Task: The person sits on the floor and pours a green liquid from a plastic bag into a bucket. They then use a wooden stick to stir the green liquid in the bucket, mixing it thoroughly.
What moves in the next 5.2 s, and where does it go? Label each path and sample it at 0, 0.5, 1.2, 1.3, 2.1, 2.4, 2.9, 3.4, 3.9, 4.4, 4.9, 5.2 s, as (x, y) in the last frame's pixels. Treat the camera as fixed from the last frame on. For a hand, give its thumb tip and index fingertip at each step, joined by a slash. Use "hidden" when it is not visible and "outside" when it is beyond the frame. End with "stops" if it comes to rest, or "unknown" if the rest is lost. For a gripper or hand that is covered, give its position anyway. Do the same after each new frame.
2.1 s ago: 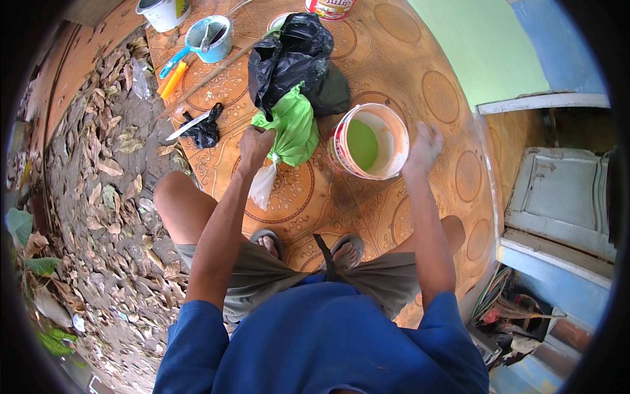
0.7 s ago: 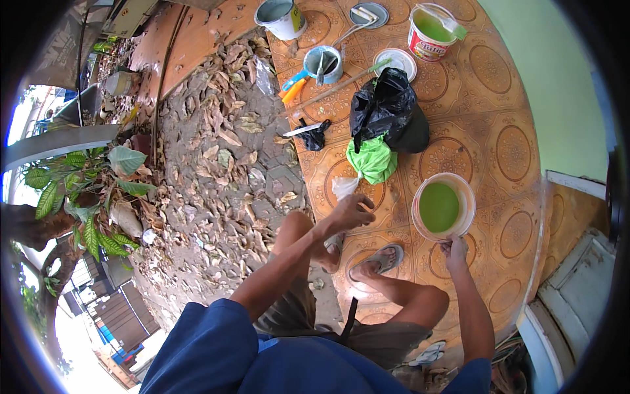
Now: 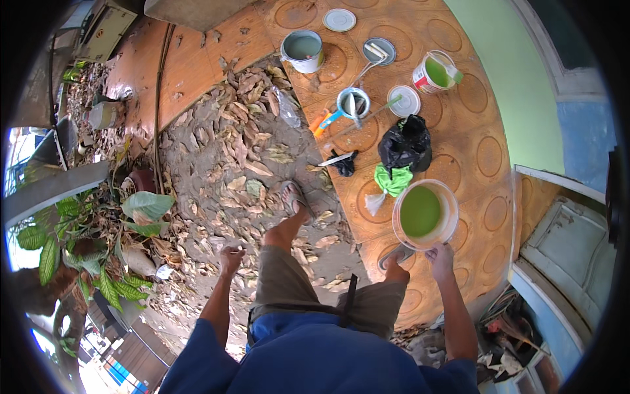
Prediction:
white and red mixing bucket: (425, 215) (282, 111) (237, 42) (236, 39) (264, 34) (269, 34) stops
left hand: (244, 250)/(238, 251) (241, 139)/(244, 137) (219, 60)/(222, 60) (220, 58)/(224, 58) (248, 42)/(253, 44) (253, 39)/(256, 41) (253, 38)/(248, 39) (253, 37)/(253, 39) (255, 38)/(256, 39) (249, 41)/(249, 41) (243, 42)/(241, 43) (241, 43)/(239, 44)
right hand: (435, 242)/(434, 241) (299, 145)/(301, 142) (245, 70)/(247, 73) (247, 72)/(250, 76) (298, 62)/(301, 62) (314, 55)/(316, 56) (347, 79)/(346, 79) (319, 104)/(319, 104) (341, 112)/(340, 111) (403, 76)/(400, 79) (433, 72)/(426, 73) (434, 72)/(428, 72)

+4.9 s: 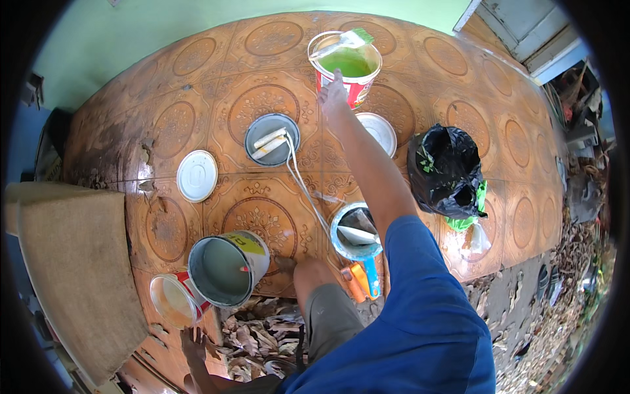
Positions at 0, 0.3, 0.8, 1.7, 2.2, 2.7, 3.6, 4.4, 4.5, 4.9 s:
metal putty scraper: (359, 235) (359, 235) (359, 235) (359, 235) (359, 235) (359, 235) (359, 235) (403, 228) (416, 233) (420, 260)
red-labelled paint tub with brush: (346, 69) (344, 67) (340, 70) (333, 106) (322, 103) stops
left hand: (183, 329)/(183, 326) (183, 331)/(183, 328) (183, 330)/(183, 327) (182, 325)/(182, 321) (182, 318)/(183, 313) (184, 314)/(183, 305) (180, 309)/(183, 302) (184, 314)/(182, 308) stops
right hand: (334, 72)/(327, 86) (335, 72)/(328, 82) (334, 84)/(329, 90) (329, 104)/(322, 112) (395, 274)/(393, 273) (393, 257)/(396, 247) (397, 244)/(394, 243) (444, 236)/(443, 232) (454, 249)/(449, 242) (433, 274)/(426, 272)

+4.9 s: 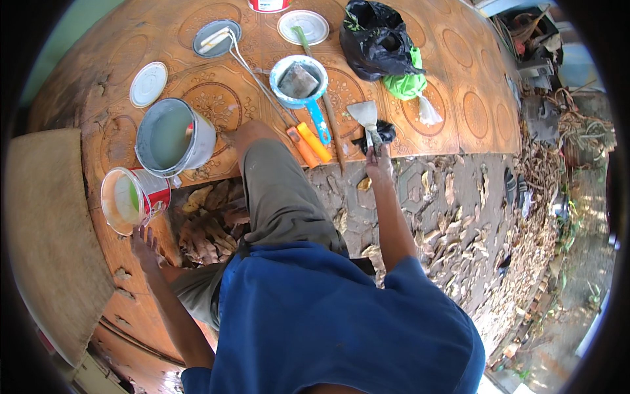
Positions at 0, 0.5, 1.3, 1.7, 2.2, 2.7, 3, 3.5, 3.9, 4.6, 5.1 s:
long wooden stirring stick: (327, 101) (327, 101) (339, 76) (257, 53) (152, 137) (113, 150) (113, 152) (111, 163) (80, 183) (74, 226) (77, 229)
paintbrush with red-tipped handle: (188, 131) (188, 131) (188, 131) (188, 131) (188, 131) (188, 131) (188, 131) (188, 131) (188, 131) (176, 132) (168, 133)
left hand: (133, 228)/(134, 227) (132, 227)/(133, 227) (139, 223)/(138, 225) (139, 221)/(138, 224) (143, 217)/(140, 222) (147, 216)/(140, 224) (151, 215)/(139, 223) (147, 215)/(138, 219) (115, 197)/(96, 203) (77, 222)/(84, 227) (79, 224)/(84, 228)
right hand: (387, 144)/(380, 144) (381, 142)/(383, 145) (364, 132)/(369, 128) (351, 113)/(351, 99) (192, 101)/(171, 92) (102, 157)/(100, 160) (99, 162)/(99, 158) (104, 178)/(103, 174) (73, 200)/(77, 194) (184, 129)/(191, 127) (171, 117)/(173, 114)

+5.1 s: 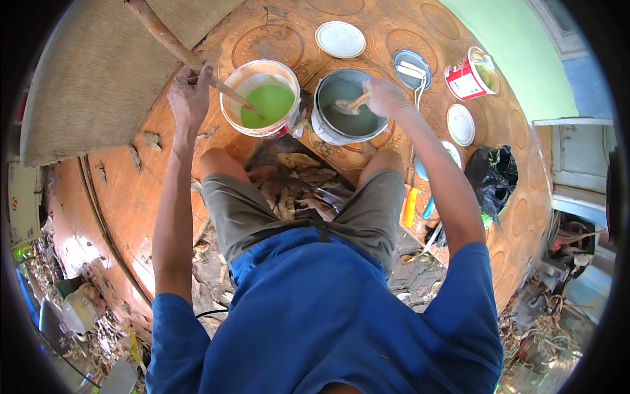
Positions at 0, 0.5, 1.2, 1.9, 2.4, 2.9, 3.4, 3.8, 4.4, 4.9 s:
long wooden stirring stick: (194, 63) (192, 70) (199, 62) (198, 65) (202, 60) (196, 59) (183, 68) (184, 65) (172, 45) (181, 54)
paintbrush with red-tipped handle: (354, 103) (374, 93) (312, 65) (305, 72) (287, 91) (375, 88) (363, 103) (381, 115) (376, 118) (372, 119)
left hand: (210, 65)/(203, 72) (206, 69)/(201, 73) (220, 64)/(213, 72) (220, 63)/(214, 67) (224, 63)/(216, 66) (219, 61)/(213, 63) (189, 62)/(184, 73) (189, 60)/(187, 68) (192, 50)/(188, 58) (197, 54)/(188, 66)
right hand: (369, 97)/(368, 95) (394, 87)/(395, 83) (345, 54)/(342, 55) (326, 53)/(331, 50) (316, 96)/(300, 91) (398, 92)/(398, 89) (374, 102)/(376, 98) (394, 112)/(395, 114) (390, 113)/(390, 118) (389, 112)/(386, 122)

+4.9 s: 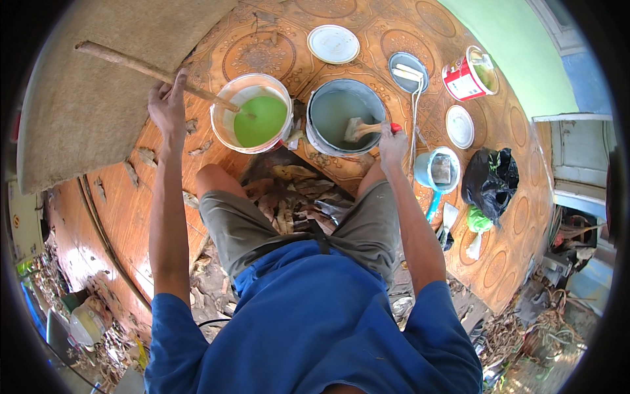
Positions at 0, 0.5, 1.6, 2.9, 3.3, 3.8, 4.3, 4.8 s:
grey-white water bucket: (345, 117) (348, 118) (351, 137) (336, 118) (341, 122) (361, 113) stops
paintbrush with red-tipped handle: (369, 129) (370, 128) (362, 112) (324, 85) (340, 96) (382, 99) (386, 109) (386, 109)
left hand: (183, 73)/(176, 86) (320, 109)/(302, 91) (294, 144)/(298, 153) (275, 137)/(296, 142) (286, 135)/(304, 140) (321, 108)/(323, 118) (303, 164)/(299, 162) (186, 170)/(206, 175)
right hand: (386, 122)/(384, 132) (383, 125)/(381, 133) (374, 95)/(379, 104) (324, 59)/(353, 57) (351, 72)/(369, 81) (391, 89)/(394, 101) (406, 125)/(414, 122) (421, 200)/(412, 197)

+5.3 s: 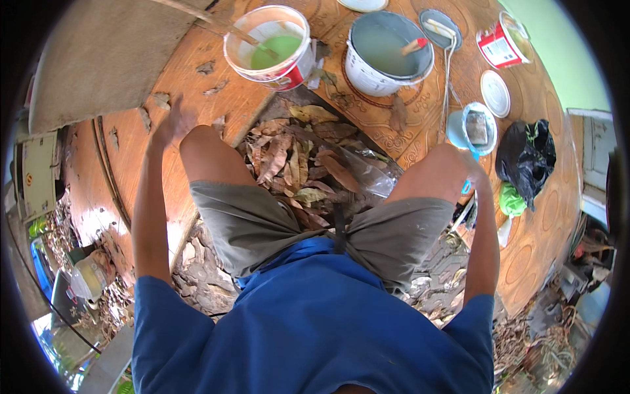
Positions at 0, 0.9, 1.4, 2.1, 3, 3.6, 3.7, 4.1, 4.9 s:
white and red mixing bucket: (270, 48) (270, 48) (270, 48) (275, 47) (273, 47) (298, 49) stops
long wooden stirring stick: (205, 17) outside (380, 30) (389, 26) (390, 29) (428, 79) (421, 79) (429, 88) (418, 83)
left hand: (180, 100)/(190, 110) outside (231, 48)/(228, 55) (245, 64)/(237, 63) (241, 63)/(242, 64) (267, 67)/(262, 54) stops
right hand: (455, 159)/(450, 153) (284, 23)/(280, 9) (311, 25)/(304, 14) (327, 24)/(333, 28) (315, 34)/(320, 36) (365, 63)/(369, 70) (364, 66)/(368, 73) (375, 71)/(381, 77) (373, 66)/(374, 69)

